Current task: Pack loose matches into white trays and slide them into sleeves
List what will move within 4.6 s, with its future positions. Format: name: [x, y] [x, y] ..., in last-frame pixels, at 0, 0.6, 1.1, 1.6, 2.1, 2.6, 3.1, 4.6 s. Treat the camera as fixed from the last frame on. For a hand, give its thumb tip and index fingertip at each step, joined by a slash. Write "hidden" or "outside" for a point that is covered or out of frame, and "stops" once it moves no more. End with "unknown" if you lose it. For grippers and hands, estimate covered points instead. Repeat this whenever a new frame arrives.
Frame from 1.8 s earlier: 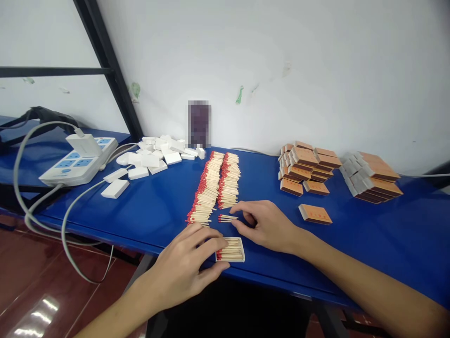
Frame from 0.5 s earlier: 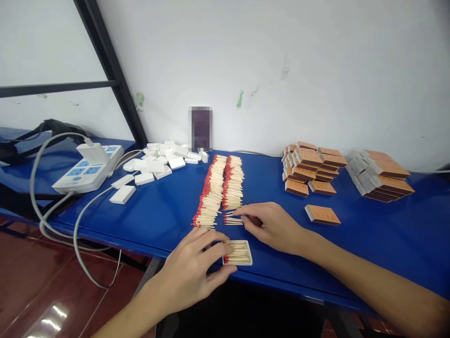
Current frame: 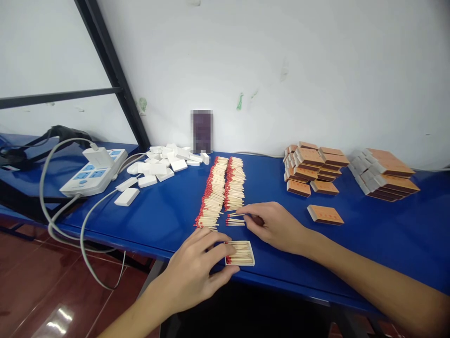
small bunch of red-tipped matches: [236, 221] [236, 224] [238, 227] [240, 234] [237, 244] [238, 246] hidden hidden
red-tipped match: hidden hidden hidden [236, 224] [236, 224] [236, 224] [237, 227] [237, 244]
left hand: [235, 265]/[234, 256] [235, 264]/[235, 256] [235, 265]/[234, 256] [232, 260]/[230, 234] [236, 262]/[239, 244] [236, 266]/[239, 253] [236, 267]/[237, 254] [234, 258]/[236, 242]
right hand: [246, 217]/[236, 217] [241, 225]/[236, 226] [242, 225]/[244, 231] [245, 235]/[248, 241] [241, 244]/[246, 251] [242, 240]/[248, 246] [244, 226]/[247, 231] [242, 248]/[244, 256]

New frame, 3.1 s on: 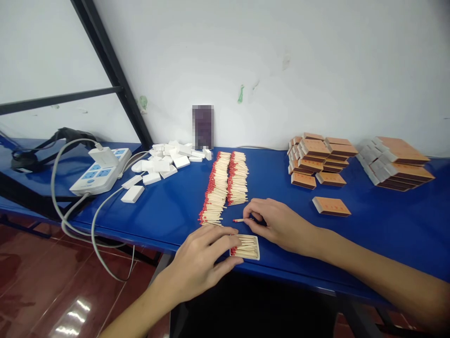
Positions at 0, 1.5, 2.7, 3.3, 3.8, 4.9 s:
white matchbox tray: [245, 247] [239, 239] [240, 240] [243, 249] hidden hidden
orange matchbox sleeve: [331, 207] [331, 207] [289, 248] [261, 251] [237, 268] [402, 158]
red-tipped match: [240, 221] [240, 237] hidden hidden hidden hidden
left hand: [239, 259]/[240, 246] [238, 250]/[239, 235] [237, 253]/[244, 235] [242, 266]/[240, 230] [249, 312]/[242, 239] [242, 276]/[241, 239]
right hand: [247, 219]/[250, 224] [245, 241]/[248, 249] [287, 257]/[268, 225] [257, 264]/[242, 244] [252, 284]/[235, 282] [416, 169]/[402, 163]

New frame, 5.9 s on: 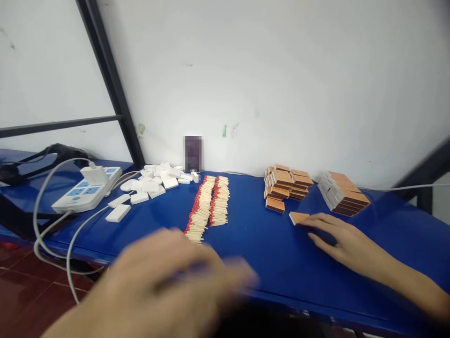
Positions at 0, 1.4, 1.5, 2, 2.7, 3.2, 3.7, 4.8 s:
white matchbox tray: [118, 213] [215, 268] stops
left hand: [176, 282]/[184, 250] [208, 276]/[215, 267] [209, 275]/[219, 261] [210, 277]/[222, 260] [210, 278]/[222, 260] [212, 281]/[220, 255] [215, 275]/[219, 250] [213, 277]/[220, 253]
right hand: [309, 234]/[298, 224] [225, 234]/[224, 236] [225, 236]/[224, 238] [224, 233]/[217, 227] [224, 229]/[217, 213] [208, 209]/[209, 213] [204, 208]/[208, 214] [222, 212]/[221, 210]

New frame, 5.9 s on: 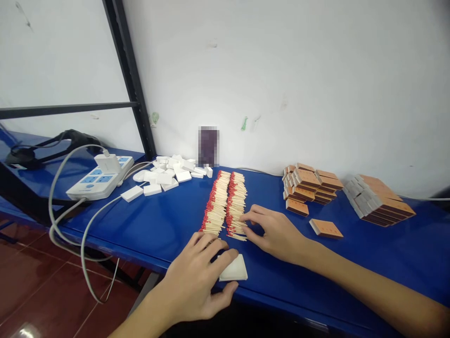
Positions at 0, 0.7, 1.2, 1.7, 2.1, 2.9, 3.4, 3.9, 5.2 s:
white matchbox tray: [233, 268] [232, 266] [234, 271] [235, 275] [234, 275] [235, 273] [237, 281] [233, 280] [239, 282]
small bunch of red-tipped matches: [237, 237] [237, 239] [237, 239] [238, 240] [237, 241] [242, 250] stops
left hand: [233, 280]/[241, 257] [233, 278]/[240, 262] [232, 282]/[242, 266] [232, 285]/[242, 269] [233, 285]/[241, 270] [231, 288]/[237, 257] [229, 287]/[236, 264] [228, 294]/[231, 263] [236, 296]/[236, 266]
right hand: [245, 225]/[241, 225] [246, 241]/[245, 246] [245, 240]/[243, 244] [246, 243]/[246, 249] [244, 237]/[244, 241] [249, 244]/[245, 247] [247, 242]/[246, 245] [243, 243]/[242, 244] [248, 240]/[244, 246]

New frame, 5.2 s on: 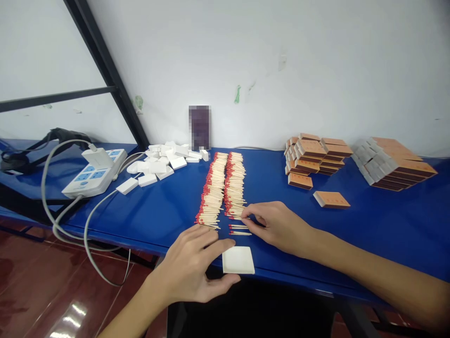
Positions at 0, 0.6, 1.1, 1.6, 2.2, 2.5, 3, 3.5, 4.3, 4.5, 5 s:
right hand: [247, 220]/[243, 225] [247, 221]/[246, 226] [247, 223]/[247, 230] [247, 219]/[246, 226] [249, 217]/[247, 223] [252, 219]/[251, 223] [254, 221]/[250, 222] [251, 218]/[245, 219] [246, 222]/[238, 226] [245, 225]/[234, 227] [248, 221]/[243, 226]

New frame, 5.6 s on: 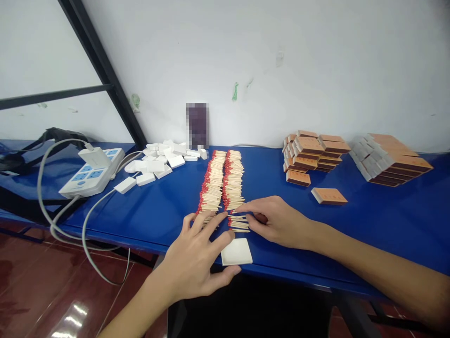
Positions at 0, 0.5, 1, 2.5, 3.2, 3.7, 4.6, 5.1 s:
right hand: [249, 217]/[236, 220] [247, 220]/[242, 225] [245, 219]/[248, 226] [251, 219]/[242, 222] [241, 229]/[241, 228] [242, 229]/[243, 230] [241, 227]/[243, 229] [240, 228]/[247, 231]

